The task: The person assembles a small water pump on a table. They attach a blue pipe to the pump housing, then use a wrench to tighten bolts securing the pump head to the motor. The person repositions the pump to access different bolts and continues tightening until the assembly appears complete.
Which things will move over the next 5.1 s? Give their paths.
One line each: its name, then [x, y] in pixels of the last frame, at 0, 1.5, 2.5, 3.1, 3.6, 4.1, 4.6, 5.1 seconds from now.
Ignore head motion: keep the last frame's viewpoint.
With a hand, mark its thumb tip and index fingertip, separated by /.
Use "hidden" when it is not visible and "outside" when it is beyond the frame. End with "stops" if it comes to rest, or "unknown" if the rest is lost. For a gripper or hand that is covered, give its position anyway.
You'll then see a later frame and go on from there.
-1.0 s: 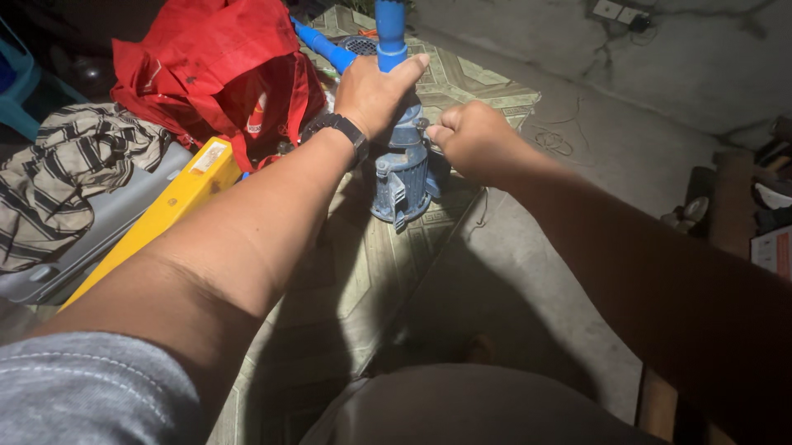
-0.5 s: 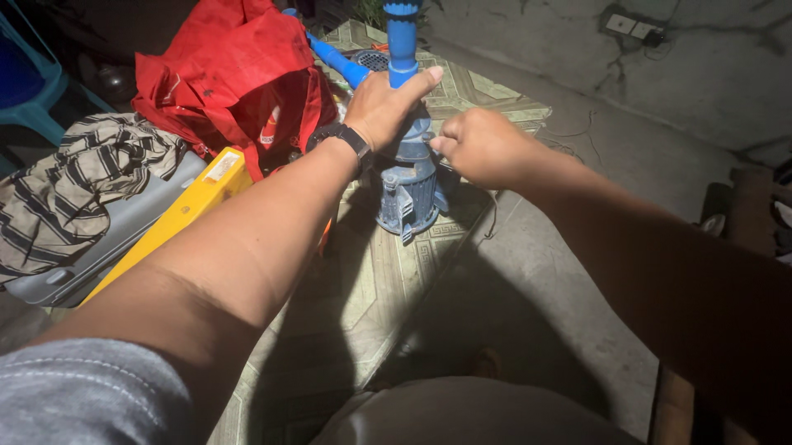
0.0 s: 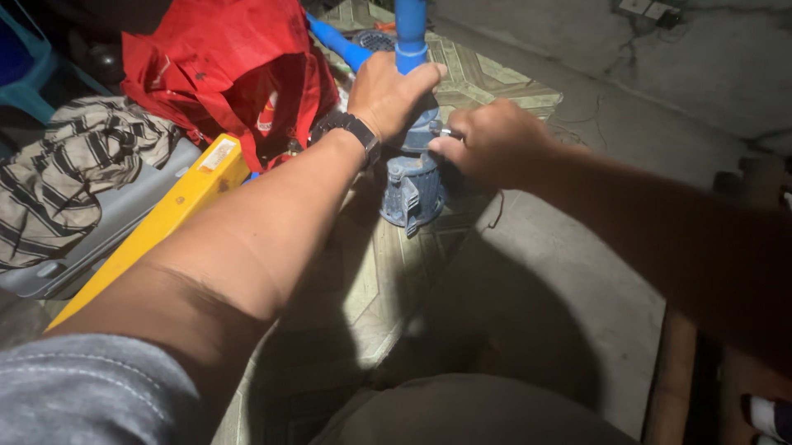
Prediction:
small metal wrench: [450, 133] [447, 131] [447, 131] [442, 149] [453, 132] [478, 106] [467, 135] [456, 133]
right hand: [436, 148]/[459, 142] [448, 138]/[461, 165] [440, 142]/[444, 153] [472, 179]/[475, 170] [479, 128]/[470, 141] [479, 109]/[467, 125] [481, 145]/[485, 152] [461, 143]/[473, 146]

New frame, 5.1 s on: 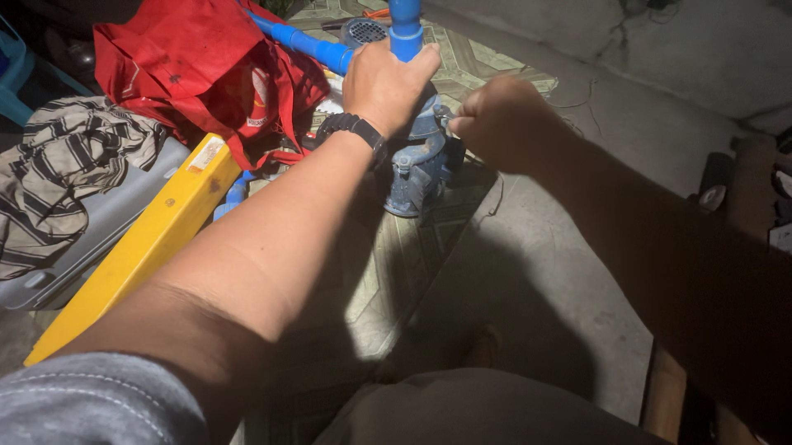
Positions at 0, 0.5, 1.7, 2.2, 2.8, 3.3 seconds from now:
right hand: [455, 128]/[467, 131] [448, 122]/[465, 133] [468, 135]/[491, 120] [461, 127]/[493, 115] [468, 141]/[472, 140] [458, 124]/[477, 143]

